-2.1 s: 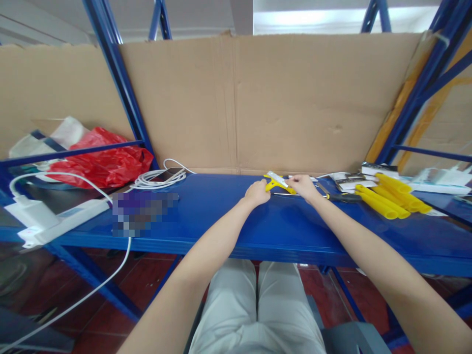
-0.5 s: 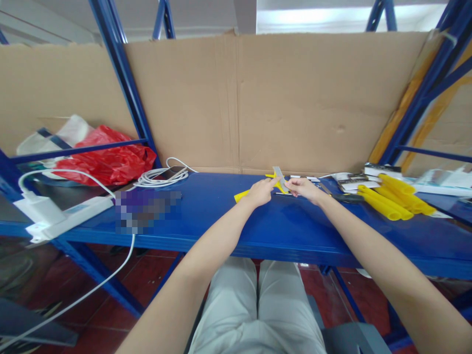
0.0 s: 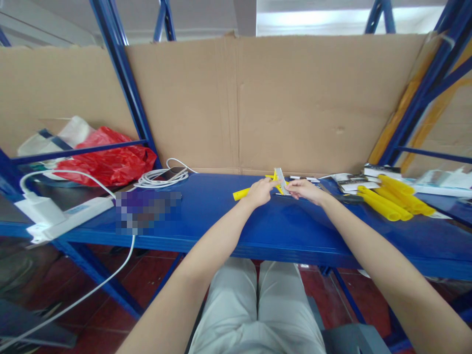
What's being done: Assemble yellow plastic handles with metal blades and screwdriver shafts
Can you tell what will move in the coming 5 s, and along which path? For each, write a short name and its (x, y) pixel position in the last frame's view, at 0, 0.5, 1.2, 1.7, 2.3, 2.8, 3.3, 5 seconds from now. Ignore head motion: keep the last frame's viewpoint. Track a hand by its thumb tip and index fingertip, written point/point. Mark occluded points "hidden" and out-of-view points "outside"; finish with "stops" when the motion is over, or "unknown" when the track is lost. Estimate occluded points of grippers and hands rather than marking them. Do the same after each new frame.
right hand: (281, 187)/(290, 192) (280, 189)/(289, 193) (278, 188)/(286, 191) (277, 187)/(288, 192) (281, 176)/(284, 182) (285, 175)/(288, 180) unknown

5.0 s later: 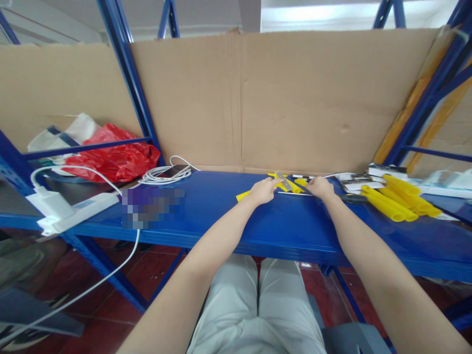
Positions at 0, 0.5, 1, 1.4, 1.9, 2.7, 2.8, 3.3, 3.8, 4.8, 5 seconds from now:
yellow plastic clamp plate: (302, 182) (316, 174) (309, 170) (305, 165) (295, 167) (283, 176) (282, 177) (283, 179) stops
left hand: (274, 188)/(282, 180) (274, 188)/(282, 179) (274, 188)/(283, 179) (274, 188)/(283, 180) (274, 188)/(283, 180) (274, 189)/(277, 172) (274, 189)/(276, 172) (275, 188)/(276, 174) (275, 187)/(280, 177) (274, 186)/(284, 178) (275, 188)/(283, 180)
right hand: (306, 185)/(307, 187) (325, 169)/(322, 167) (305, 173)/(308, 168) (302, 167)/(304, 168) (292, 167)/(299, 170) (284, 176)/(286, 178) (284, 177)/(285, 179) (283, 179)/(286, 182) (281, 179)/(287, 181) (281, 181)/(286, 183) (300, 177)/(300, 178)

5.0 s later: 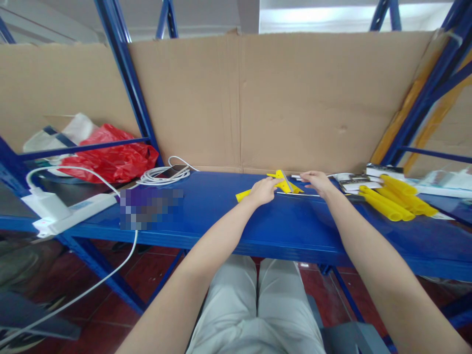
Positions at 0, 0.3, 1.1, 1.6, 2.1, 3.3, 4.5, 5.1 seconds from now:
yellow plastic clamp plate: (282, 181) (284, 184) (284, 185) (285, 186) (286, 187) (289, 190) (288, 191) (283, 179)
left hand: (274, 188)/(282, 180) (275, 190)/(283, 183) (276, 191)/(284, 185) (276, 191)/(285, 185) (277, 192)/(285, 186) (278, 193)/(288, 189) (276, 192)/(288, 189) (275, 187)/(280, 182)
right hand: (299, 177)/(299, 178) (317, 189)/(310, 185) (317, 189)/(312, 185) (314, 187)/(313, 188) (311, 190)/(310, 192) (284, 179)/(287, 183) (286, 179)/(286, 181) (283, 178)/(282, 179)

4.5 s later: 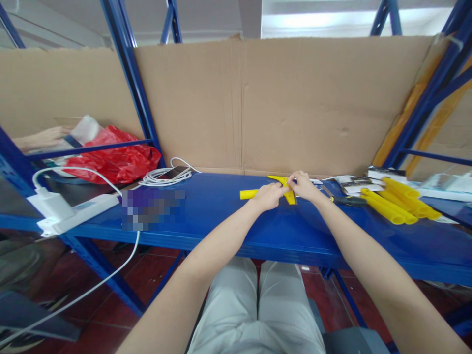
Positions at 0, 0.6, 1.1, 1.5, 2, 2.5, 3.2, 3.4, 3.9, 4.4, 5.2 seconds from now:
yellow plastic clamp plate: (289, 193) (284, 181) (282, 180) (281, 185) (282, 189) stops
left hand: (277, 194)/(289, 190) (276, 189)/(281, 184) (275, 188)/(280, 176) (274, 191)/(278, 179) (273, 193)/(280, 186) (273, 197)/(279, 191) (273, 198)/(280, 192) (274, 197)/(280, 192) stops
right hand: (287, 181)/(287, 183) (284, 180)/(283, 181) (283, 181)/(282, 183) (281, 184)/(282, 187) (308, 182)/(303, 181) (321, 191)/(317, 191) (322, 193)/(320, 192) (322, 193)/(321, 191) (322, 192)/(322, 191) (322, 189)/(320, 188) (318, 191)/(315, 192)

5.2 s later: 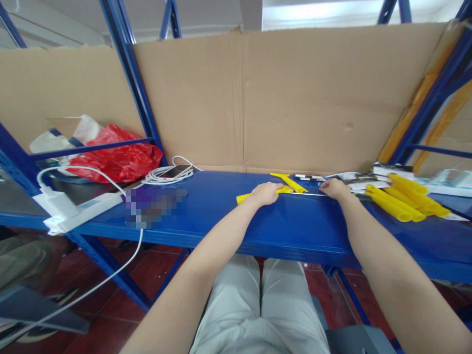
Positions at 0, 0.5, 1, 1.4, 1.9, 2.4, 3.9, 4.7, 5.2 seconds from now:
yellow plastic scraper handle: (264, 195) (264, 194) (271, 183) (266, 196) (266, 200) (265, 200) (266, 198) (263, 197) (261, 197)
yellow plastic clamp plate: (285, 190) (286, 189) (283, 176) (277, 170) (277, 175) (278, 175) (278, 172) (269, 173) (266, 174)
left hand: (276, 193)/(283, 185) (276, 193)/(284, 185) (281, 181)/(288, 173) (280, 176)/(280, 176) (282, 185)/(285, 183) (283, 185)/(286, 183) (284, 182)/(284, 180) (275, 182)/(275, 179) (271, 182)/(272, 180)
right hand: (321, 188)/(319, 189) (322, 189)/(318, 191) (322, 189)/(318, 191) (314, 182)/(308, 181) (284, 182)/(288, 177) (284, 183)/(287, 177) (284, 178)/(288, 171) (356, 187)/(350, 184) (357, 201)/(354, 194)

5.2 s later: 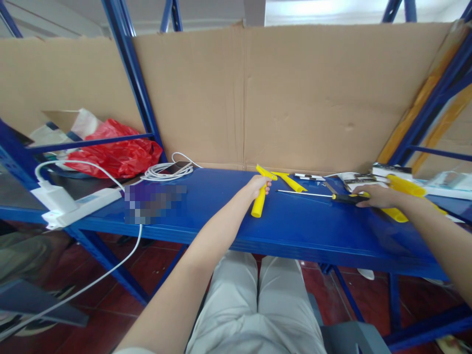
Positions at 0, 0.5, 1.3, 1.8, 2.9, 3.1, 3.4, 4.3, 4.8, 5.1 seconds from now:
black and yellow screwdriver: (333, 197) (319, 166) (331, 170) (330, 169) (330, 169) (330, 169) (330, 170) (325, 167) (320, 167) (319, 169)
left hand: (271, 181)/(272, 178) (266, 183)/(268, 180) (264, 184)/(265, 183) (265, 184)/(269, 183) (266, 183)/(269, 182) (266, 184)/(269, 182) (266, 183)/(269, 182) (266, 184)/(267, 183) (263, 185)/(264, 183) (262, 185)/(264, 184)
right hand: (356, 201)/(352, 194) (337, 154)/(348, 158) (362, 159)/(359, 161) (361, 159)/(355, 160) (363, 159)/(356, 161) (362, 159)/(356, 160) (362, 159)/(356, 160) (359, 154)/(350, 158) (357, 159)/(346, 159) (353, 156)/(349, 160)

